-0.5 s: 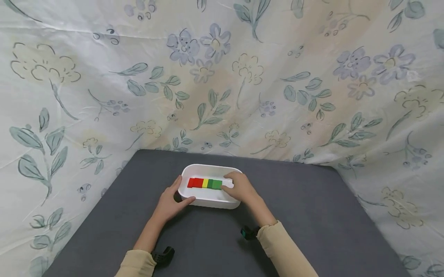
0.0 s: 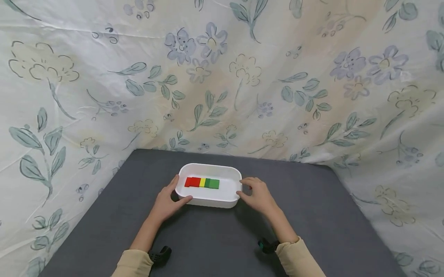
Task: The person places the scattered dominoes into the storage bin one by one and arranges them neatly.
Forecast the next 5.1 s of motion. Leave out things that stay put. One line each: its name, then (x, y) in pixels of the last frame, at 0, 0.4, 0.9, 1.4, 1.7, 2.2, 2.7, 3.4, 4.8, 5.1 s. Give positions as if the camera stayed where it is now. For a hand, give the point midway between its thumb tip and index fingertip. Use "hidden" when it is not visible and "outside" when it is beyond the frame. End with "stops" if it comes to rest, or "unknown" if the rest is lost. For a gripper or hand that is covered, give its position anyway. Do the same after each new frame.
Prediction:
green domino: hidden (274, 236) (274, 236) (274, 236) (274, 236) (274, 236) (274, 236) (272, 238) (274, 210) (277, 199)
right hand: (240, 189) (256, 195) (269, 208) (274, 212) (272, 220) (274, 233) (276, 237) (274, 239) (274, 212) (279, 201)

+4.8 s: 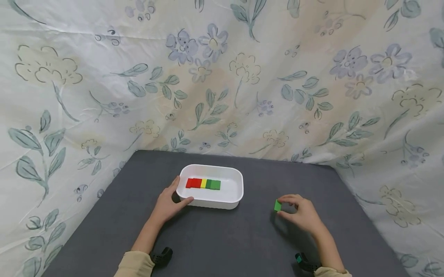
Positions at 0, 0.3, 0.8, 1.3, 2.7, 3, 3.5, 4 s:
green domino: (277, 205) (281, 195) (269, 185) (255, 182) (225, 182) (223, 184) stops
right hand: (279, 208) (283, 196) (272, 187) (257, 183) (226, 184) stops

